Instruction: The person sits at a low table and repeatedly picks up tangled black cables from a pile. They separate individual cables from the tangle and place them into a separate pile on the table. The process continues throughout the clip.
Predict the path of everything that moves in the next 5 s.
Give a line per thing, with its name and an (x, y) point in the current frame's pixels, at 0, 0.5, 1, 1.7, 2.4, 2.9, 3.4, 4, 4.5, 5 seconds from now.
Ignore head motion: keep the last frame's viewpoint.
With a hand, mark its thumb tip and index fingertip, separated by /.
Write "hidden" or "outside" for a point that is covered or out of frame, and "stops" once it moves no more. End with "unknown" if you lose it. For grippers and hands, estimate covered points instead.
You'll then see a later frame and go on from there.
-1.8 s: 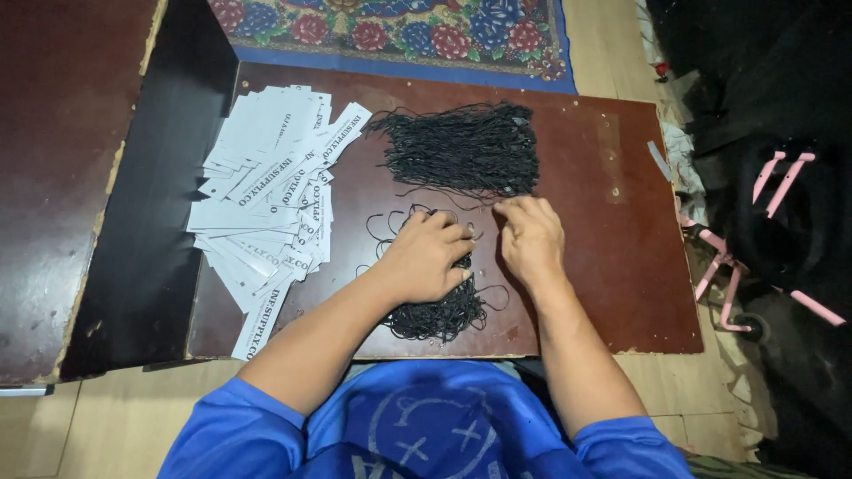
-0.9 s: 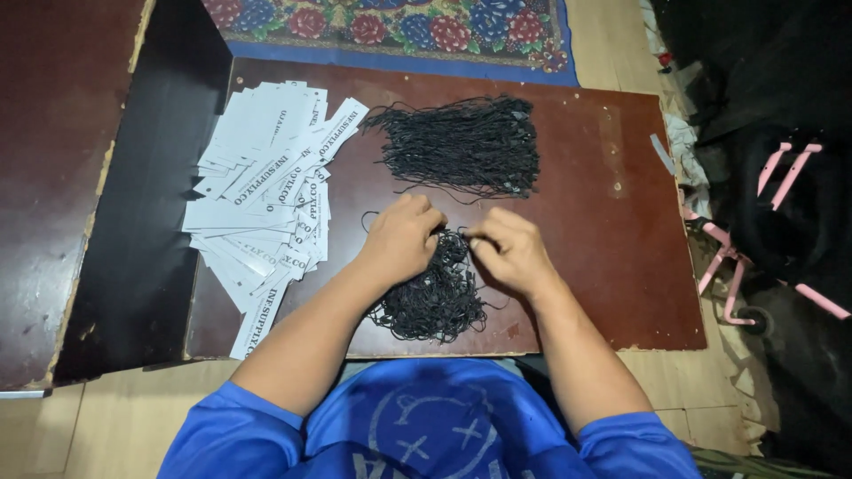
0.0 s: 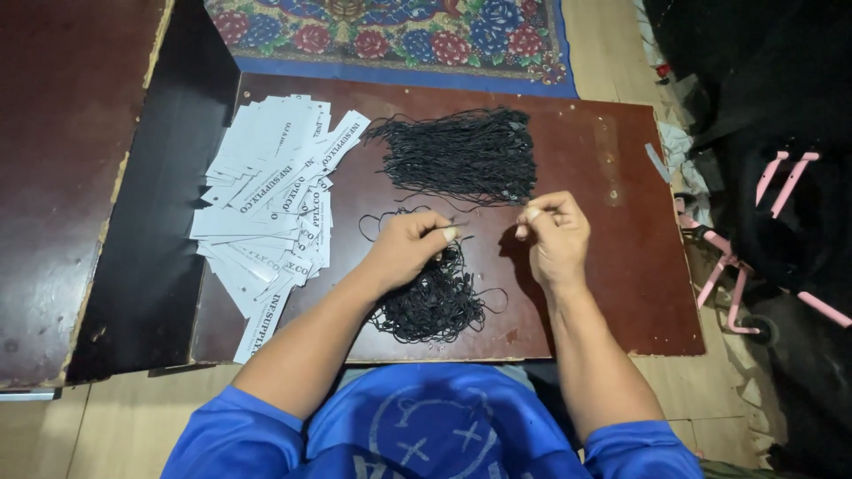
thin black cord: (487, 224) (468, 239) (467, 246) (477, 205) (487, 221) (473, 229) (458, 212) (436, 216) (447, 202) (455, 204)
left hand: (450, 233)/(456, 235) (458, 250)/(467, 252) (454, 250)/(469, 252) (416, 209)/(419, 213) (434, 247)/(430, 244) (462, 237)/(465, 234) (410, 207)/(401, 203) (413, 210)/(415, 195) (443, 269)/(438, 273) (418, 238)/(413, 212)
right hand: (528, 210)/(533, 206) (480, 236)/(471, 239) (453, 262)/(454, 220) (543, 203)/(536, 189) (534, 209)/(527, 192) (488, 222)/(477, 207) (512, 219)/(507, 209) (492, 228)/(490, 215) (504, 214)/(505, 203) (512, 225)/(505, 212)

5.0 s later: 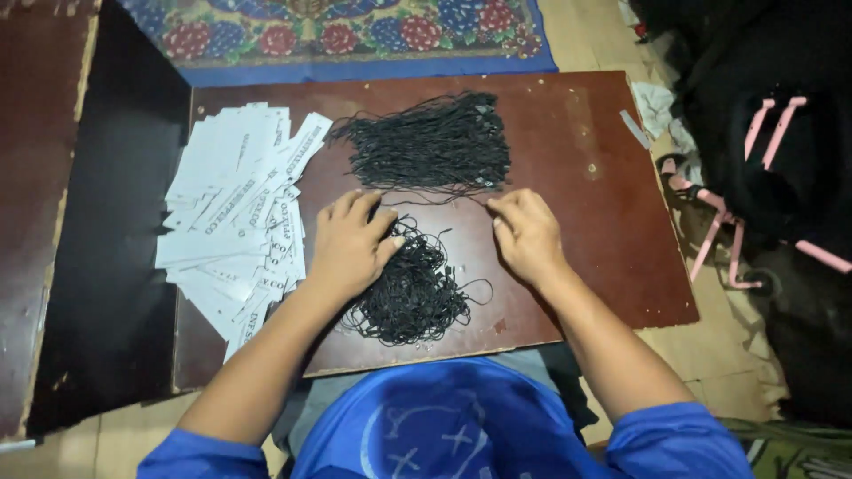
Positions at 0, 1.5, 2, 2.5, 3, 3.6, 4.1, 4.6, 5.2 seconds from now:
thin black cord: hidden hidden hidden hidden (451, 260) (453, 242) (461, 226) (469, 212) (443, 208)
left hand: (400, 241)/(394, 214) (396, 221)/(395, 199) (415, 235)/(411, 206) (389, 223)/(395, 215) (390, 221)/(391, 219) (467, 264)/(471, 235) (476, 307)/(466, 228) (421, 228)/(427, 227) (388, 208)/(374, 211)
right hand: (497, 218)/(489, 206) (457, 268)/(459, 265) (474, 227)/(469, 209) (453, 278)/(445, 270) (455, 263)/(459, 259) (464, 238)/(454, 235) (469, 221)/(464, 215) (526, 194)/(521, 193) (500, 212)/(499, 207)

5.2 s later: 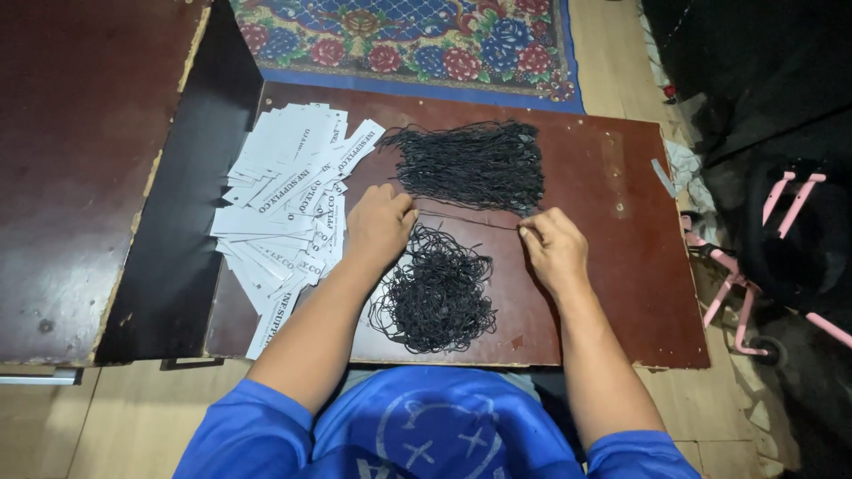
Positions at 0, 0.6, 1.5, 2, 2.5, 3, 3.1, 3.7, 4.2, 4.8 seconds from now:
thin black cord: hidden hidden hidden hidden hidden hidden hidden (488, 238) (480, 254) (475, 216)
left hand: (417, 214)/(403, 215) (412, 214)/(403, 213) (405, 219)/(404, 218) (411, 222)/(408, 220) (406, 215)/(415, 205) (415, 213)/(421, 205) (425, 218)/(431, 213) (483, 293)/(485, 237) (483, 275)/(491, 253) (414, 200)/(412, 200)
right hand: (522, 230)/(522, 225) (523, 230)/(523, 225) (542, 233)/(527, 228) (537, 232)/(520, 230) (533, 230)/(522, 220) (495, 252)/(491, 249) (489, 257)/(489, 254) (486, 252)/(495, 250) (494, 247)/(492, 251) (539, 218)/(538, 217)

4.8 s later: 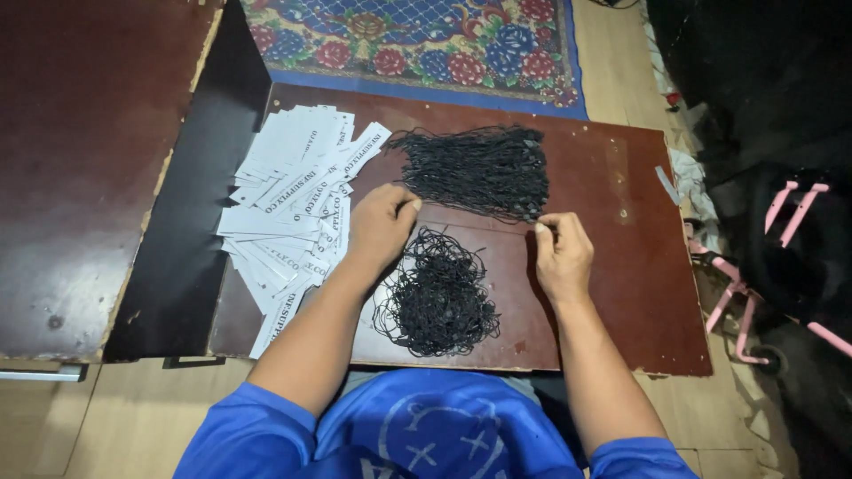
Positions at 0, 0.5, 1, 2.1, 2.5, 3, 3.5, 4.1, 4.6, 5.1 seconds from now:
left hand: (419, 202)/(417, 203) (449, 239)/(438, 241) (421, 212)/(412, 215) (416, 219)/(410, 216) (414, 218)/(408, 216) (409, 216)/(404, 211) (406, 221)/(406, 217) (407, 215)/(416, 209) (409, 214)/(415, 203) (426, 222)/(426, 221)
right hand: (542, 223)/(541, 221) (525, 232)/(526, 231) (524, 233)/(525, 230) (526, 234)/(529, 230) (527, 233)/(530, 231) (536, 230)/(535, 227) (537, 239)/(529, 238) (536, 236)/(527, 230) (525, 236)/(528, 222) (498, 253)/(495, 250)

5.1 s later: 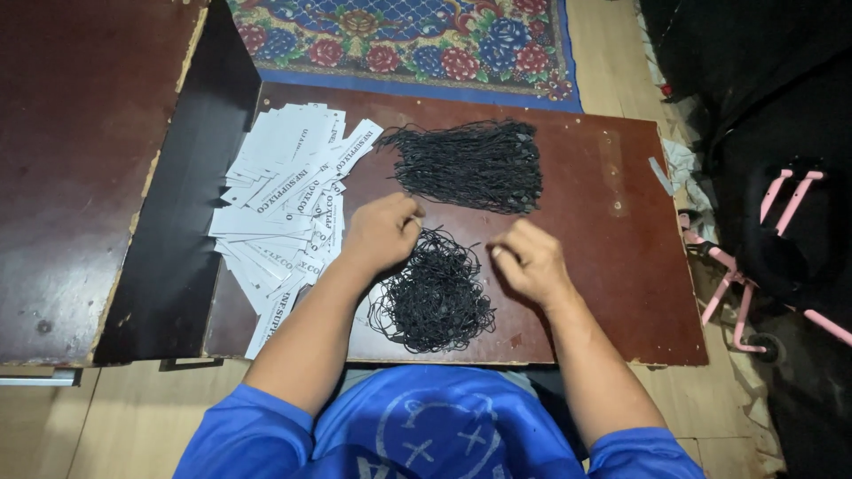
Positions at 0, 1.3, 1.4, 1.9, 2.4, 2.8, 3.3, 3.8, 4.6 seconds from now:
thin black cord: hidden (479, 252) (483, 252) (492, 249) (502, 237) (506, 236) (513, 236) (486, 254) (466, 216)
left hand: (420, 220)/(420, 218) (482, 276)/(489, 250) (476, 263)/(481, 257) (481, 268)/(473, 273) (465, 263)/(464, 263) (465, 273)/(476, 262) (461, 268)/(469, 263) (489, 287)/(497, 247) (412, 210)/(402, 208)
right hand: (492, 249)/(490, 245) (492, 248)/(490, 248) (488, 251)/(490, 249) (504, 236)/(506, 235) (550, 215)/(547, 219) (549, 214)/(546, 216) (568, 212)/(564, 215) (496, 247)/(489, 244) (523, 228)/(523, 223)

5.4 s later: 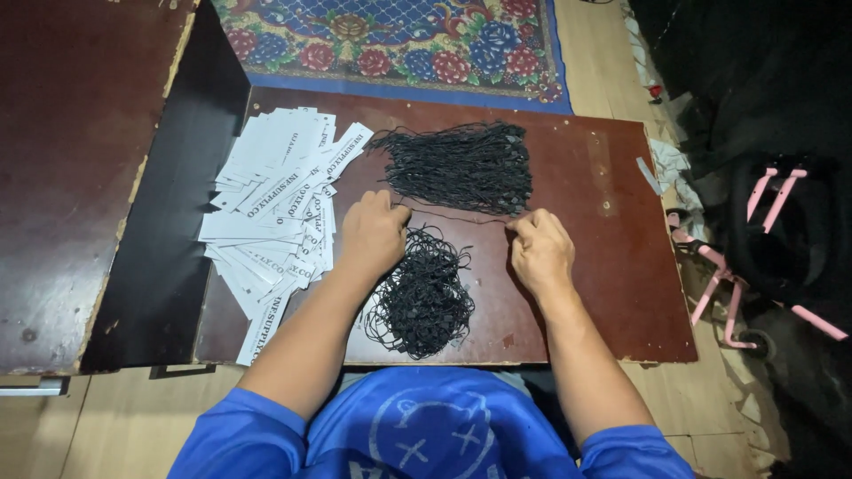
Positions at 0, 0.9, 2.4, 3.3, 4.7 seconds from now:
thin black cord: hidden hidden (461, 252) (496, 237) (489, 236)
left hand: (398, 224)/(400, 222) (418, 225)/(419, 216) (449, 249)/(448, 223) (458, 261)/(466, 262) (427, 249)/(441, 242)
right hand: (523, 233)/(511, 231) (501, 235)/(497, 226) (470, 262)/(472, 263) (539, 216)/(538, 220) (551, 212)/(546, 218)

